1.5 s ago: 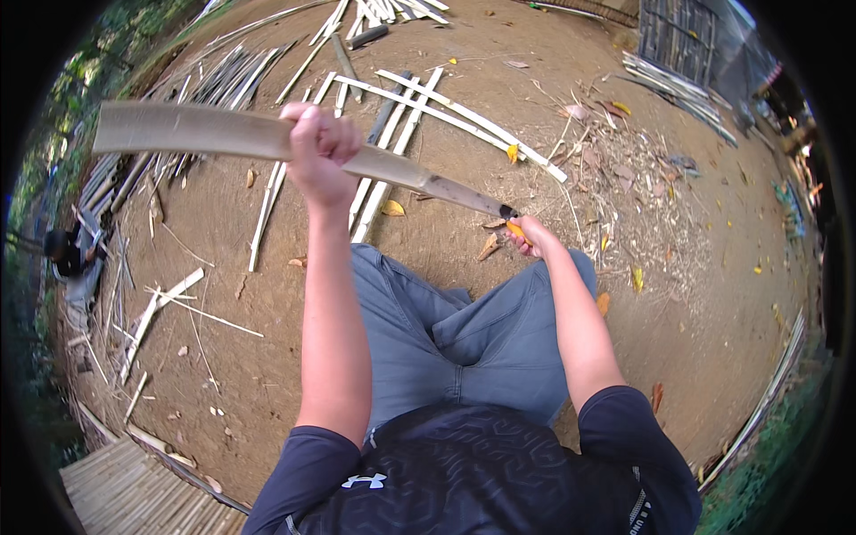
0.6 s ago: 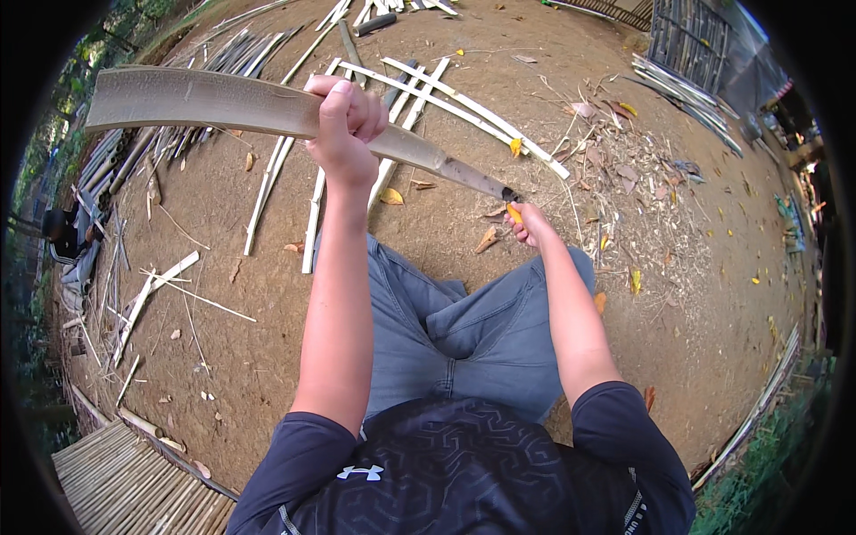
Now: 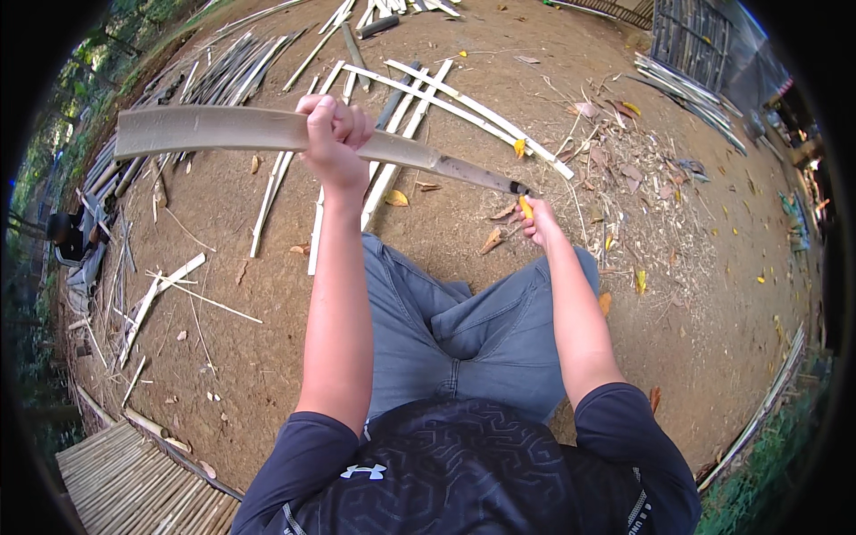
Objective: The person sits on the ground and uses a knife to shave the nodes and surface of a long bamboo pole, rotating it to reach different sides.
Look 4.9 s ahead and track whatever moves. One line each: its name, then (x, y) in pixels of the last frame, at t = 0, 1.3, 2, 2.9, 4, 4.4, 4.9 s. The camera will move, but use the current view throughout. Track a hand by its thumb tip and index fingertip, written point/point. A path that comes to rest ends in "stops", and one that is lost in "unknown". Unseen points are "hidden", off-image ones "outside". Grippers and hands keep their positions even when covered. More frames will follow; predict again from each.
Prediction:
long split bamboo strip: (388, 148) (410, 147) (434, 121) (466, 125) (428, 123) (421, 120) (409, 119)
knife with yellow handle: (522, 199) (526, 192) (523, 188) (525, 181) (516, 182) (521, 181) (532, 186)
left hand: (329, 98)/(331, 117) (352, 107)/(357, 127) (386, 78)/(384, 99) (423, 79)/(417, 100) (366, 78)/(367, 99) (353, 74)/(357, 94) (340, 76)/(343, 91)
right hand: (525, 196)/(518, 209) (530, 190)/(520, 200) (525, 186)/(523, 198) (528, 175)/(524, 186) (518, 178)/(515, 191) (523, 174)/(519, 187) (528, 185)/(525, 199)

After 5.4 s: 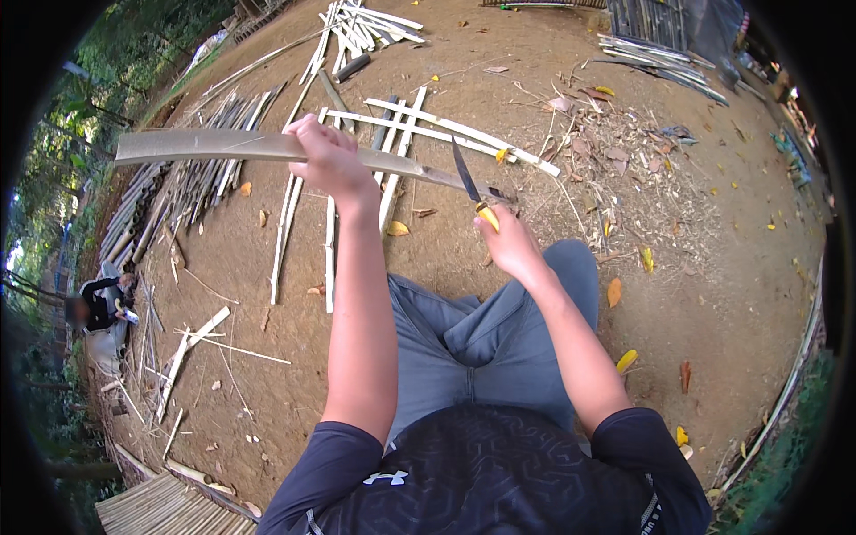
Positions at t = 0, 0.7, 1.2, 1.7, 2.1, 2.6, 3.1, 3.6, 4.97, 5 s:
long split bamboo strip: (374, 159) (297, 184) (281, 193) (287, 174) (276, 174) (336, 181) (330, 196) (340, 194) (335, 204) (333, 206)
knife with yellow handle: (480, 205) (456, 217) (477, 214) (461, 206) (465, 198) (495, 200) (477, 210) (502, 207) (490, 203) (482, 205)
left hand: (311, 120)/(316, 139) (314, 152)/(322, 166) (303, 163)/(311, 175) (317, 147)/(321, 164) (300, 148)/(306, 167) (284, 154)/(291, 168) (271, 179)/(281, 191) (264, 182)/(272, 198) (260, 190)/(270, 204) (256, 198)/(267, 211)
right hand: (482, 218)/(493, 215) (465, 236)/(472, 233) (482, 223)/(489, 221) (470, 223)/(477, 216) (473, 209)/(480, 204) (496, 209)/(502, 204) (486, 221)/(491, 210) (500, 213)/(504, 207) (496, 211)/(497, 203) (485, 212)/(486, 203)

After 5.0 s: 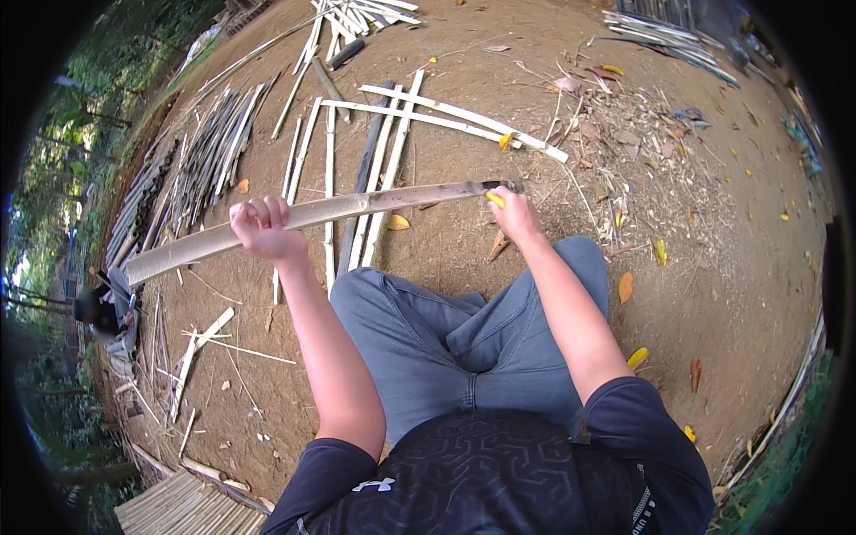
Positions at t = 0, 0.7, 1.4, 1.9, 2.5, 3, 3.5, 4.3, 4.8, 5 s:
long split bamboo strip: (324, 210) (322, 208) (331, 200) (333, 198) (338, 193) (329, 200) (332, 201) (327, 208) (311, 209) (317, 218)
knife with yellow handle: (490, 195) (485, 194) (503, 198) (516, 193) (539, 192) (531, 188) (529, 189) (531, 185) (528, 198) (517, 209)
left hand: (240, 209)/(253, 222) (245, 202)/(258, 211) (247, 193)/(261, 203) (251, 190)/(264, 202) (255, 182)/(268, 193) (248, 192)/(262, 201) (249, 195)/(262, 204) (250, 200)/(262, 210) (228, 199)/(239, 213) (237, 218)/(250, 228)
right hand: (493, 203)/(494, 193) (492, 203)/(492, 192) (504, 202)/(506, 193) (515, 199)/(518, 189) (537, 195)/(539, 186) (533, 195)/(534, 190) (534, 197)/(535, 191) (535, 190)/(534, 191) (523, 200)/(534, 207) (516, 211)/(522, 217)

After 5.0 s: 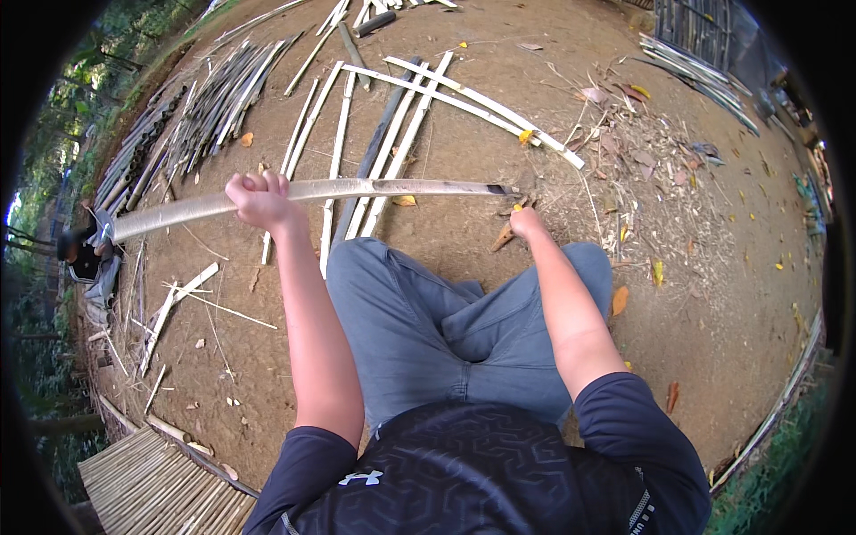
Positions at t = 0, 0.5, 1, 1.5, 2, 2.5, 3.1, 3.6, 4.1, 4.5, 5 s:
long split bamboo strip: (324, 189) (321, 204) (310, 214) (273, 209) (317, 80) (324, 98) (319, 155) (321, 154) (323, 154) (313, 163) (317, 161)
knife with yellow handle: (516, 207) (532, 215) (496, 199) (505, 191) (503, 187) (503, 188) (486, 202) (485, 201) (486, 204) (464, 196) (462, 189)
left hand: (239, 179)/(251, 190) (237, 200)/(248, 211) (234, 217)/(244, 228) (194, 218)/(201, 223) (296, 39)/(249, 37) (381, 101)/(330, 93) (355, 142)/(363, 150) (359, 143)/(364, 153) (362, 143)/(366, 154) (350, 146)/(355, 157) (357, 149)/(362, 161)
right hand: (515, 208)/(520, 216) (530, 209)/(536, 213) (505, 206)/(514, 207) (505, 197)/(517, 196) (503, 195)/(510, 197) (503, 196)/(509, 201) (487, 207)/(495, 215) (484, 208)/(493, 211) (489, 210)/(497, 213) (466, 208)/(478, 212) (465, 204)/(477, 207)

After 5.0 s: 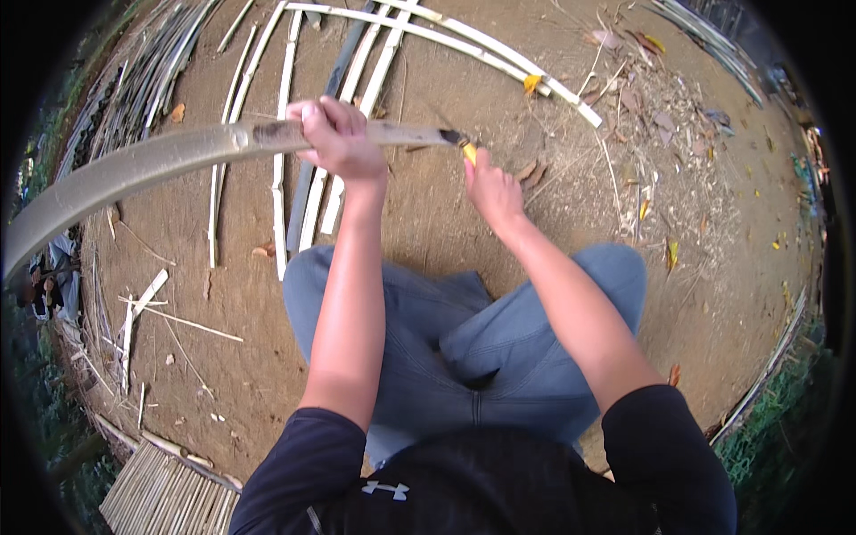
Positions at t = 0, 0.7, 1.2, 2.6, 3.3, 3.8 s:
long split bamboo strip: (246, 138) (246, 131) (243, 134) (264, 115) (248, 122) (248, 124)
knife with yellow handle: (465, 146) (470, 155) (465, 150) (490, 161) (465, 147) (494, 165)
left hand: (313, 108)/(323, 125) (309, 99)/(319, 118) (302, 101)/(313, 115) (326, 89)/(341, 104) (312, 94)/(320, 110) (312, 94)/(324, 110)
right hand: (470, 168)/(484, 170) (473, 169)/(487, 174) (472, 167)/(486, 170) (482, 171)/(492, 168) (467, 163)/(482, 164) (491, 170)/(506, 172)

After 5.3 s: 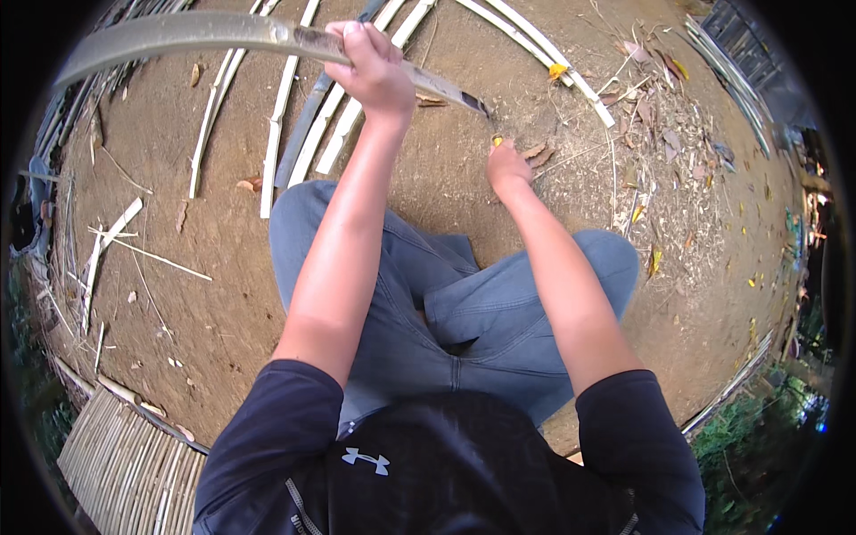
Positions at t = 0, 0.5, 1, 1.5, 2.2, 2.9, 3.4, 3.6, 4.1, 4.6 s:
long split bamboo strip: (284, 36) (276, 41) (268, 47) (281, 45) (282, 46) (287, 49) (267, 51) (275, 49) (292, 43) (309, 44)
knife with yellow handle: (496, 138) (496, 133) (483, 122) (477, 120) (488, 126) (499, 141) (494, 128) (490, 107) (497, 132) (495, 127)
left hand: (353, 22)/(361, 42) (346, 22)/(354, 39) (337, 29)/(346, 45) (343, 28)/(356, 43) (341, 31)/(356, 48) (349, 30)/(359, 48) (327, 33)/(340, 46) (337, 30)/(350, 45) (351, 27)/(366, 43) (374, 30)/(387, 45)
right hand: (491, 144)/(506, 148) (492, 139)/(507, 141) (480, 137)/(497, 140) (475, 137)/(490, 137) (487, 138)/(505, 140) (494, 147)/(509, 152) (492, 138)/(509, 145) (489, 118)/(505, 120) (497, 137)/(503, 152) (493, 131)/(501, 142)

